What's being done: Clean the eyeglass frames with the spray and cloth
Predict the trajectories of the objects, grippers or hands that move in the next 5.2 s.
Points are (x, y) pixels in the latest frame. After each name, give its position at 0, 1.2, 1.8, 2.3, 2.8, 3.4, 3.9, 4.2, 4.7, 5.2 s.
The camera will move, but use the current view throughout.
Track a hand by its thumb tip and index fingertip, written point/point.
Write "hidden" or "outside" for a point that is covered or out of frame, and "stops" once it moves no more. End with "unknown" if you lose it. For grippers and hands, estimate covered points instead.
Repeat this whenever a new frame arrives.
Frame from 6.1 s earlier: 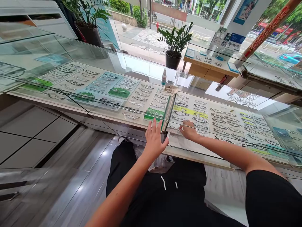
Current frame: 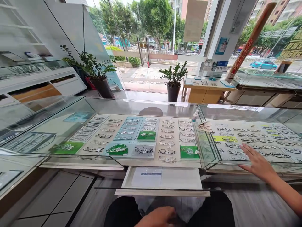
thin metal eyeglass frame: (187, 141) (187, 141) (187, 141) (186, 140) (189, 151) (179, 173) (177, 147) (174, 147) (177, 147) (177, 147)
left hand: outside (142, 179)/(141, 171) (143, 131)/(133, 125) (143, 125)/(132, 121) stops
right hand: (239, 161)/(238, 145) (226, 179)/(232, 183) (178, 145)/(179, 145) (191, 145)/(190, 143) (191, 151)/(191, 152) (184, 172)/(186, 175) (180, 146)/(182, 149) (176, 156)/(175, 155) unknown

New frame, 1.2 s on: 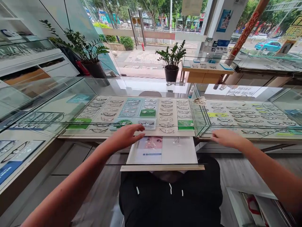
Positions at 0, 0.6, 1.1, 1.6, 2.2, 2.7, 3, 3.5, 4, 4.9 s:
thin metal eyeglass frame: (184, 118) (184, 118) (181, 115) (184, 123) (174, 129) (174, 117) (171, 115) (174, 115) stops
bunch of thin metal eyeglass frames: (183, 111) (183, 111) (183, 111) (183, 111) (183, 111) (183, 111) (183, 111) (183, 111) (183, 110) (180, 122)
left hand: (145, 133)/(144, 131) (143, 106)/(133, 101) (142, 101)/(132, 98) stops
right hand: (211, 137)/(215, 140) (175, 118)/(175, 119) (186, 119)/(185, 118) (186, 123)/(185, 125) (178, 128)/(179, 131) (176, 115)/(177, 118) (172, 121)/(171, 121) unknown

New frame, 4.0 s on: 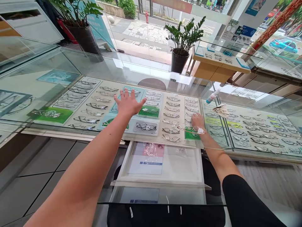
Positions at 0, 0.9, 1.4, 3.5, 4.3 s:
bunch of thin metal eyeglass frames: (193, 113) (189, 130) (187, 169) (191, 118) (191, 118)
right hand: (194, 120)/(191, 120) (189, 132)/(188, 132) (196, 168)/(195, 169) (190, 112)/(191, 104) (191, 108)/(191, 107)

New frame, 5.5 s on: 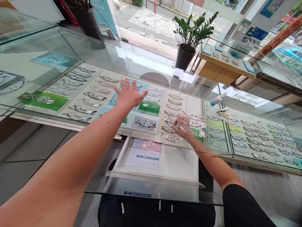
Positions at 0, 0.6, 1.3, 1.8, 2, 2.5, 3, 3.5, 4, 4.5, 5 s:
bunch of thin metal eyeglass frames: (178, 125) (182, 144) (191, 103) (194, 105) stops
left hand: (147, 90)/(133, 81) (147, 90)/(134, 81) (147, 90)/(134, 81) (147, 90)/(134, 80) (147, 90)/(134, 81) (144, 90)/(134, 85) (147, 109)/(139, 99) (180, 173)/(174, 173) (172, 137)/(173, 131) (169, 138)/(168, 137) (168, 135)/(172, 131)
right hand: (174, 130)/(174, 130) (196, 150)/(195, 150) (194, 105)/(195, 105) (207, 112)/(206, 106) (228, 131)/(229, 124) (231, 136)/(238, 129) stops

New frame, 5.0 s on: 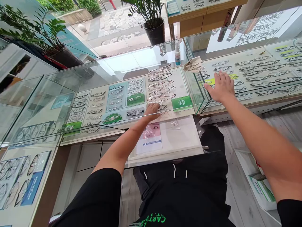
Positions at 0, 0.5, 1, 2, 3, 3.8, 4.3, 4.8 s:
bunch of dark and rose eyeglass frames: (160, 108) (160, 106) (160, 106) (168, 131) (133, 96) (135, 99) stops
left hand: (159, 114)/(161, 109) (159, 110)/(159, 104) (160, 110)/(159, 108) (162, 137)/(162, 137) (131, 99)/(130, 99) (133, 105)/(134, 100) (135, 104)/(133, 101) (135, 102)/(134, 99)

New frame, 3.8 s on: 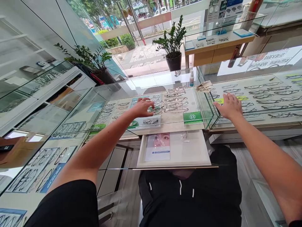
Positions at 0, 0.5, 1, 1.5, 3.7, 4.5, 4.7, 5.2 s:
left hand: (153, 114)/(153, 110) (154, 113)/(153, 111) (155, 111)/(154, 109) (155, 108)/(153, 110) (173, 121)/(172, 123) unknown

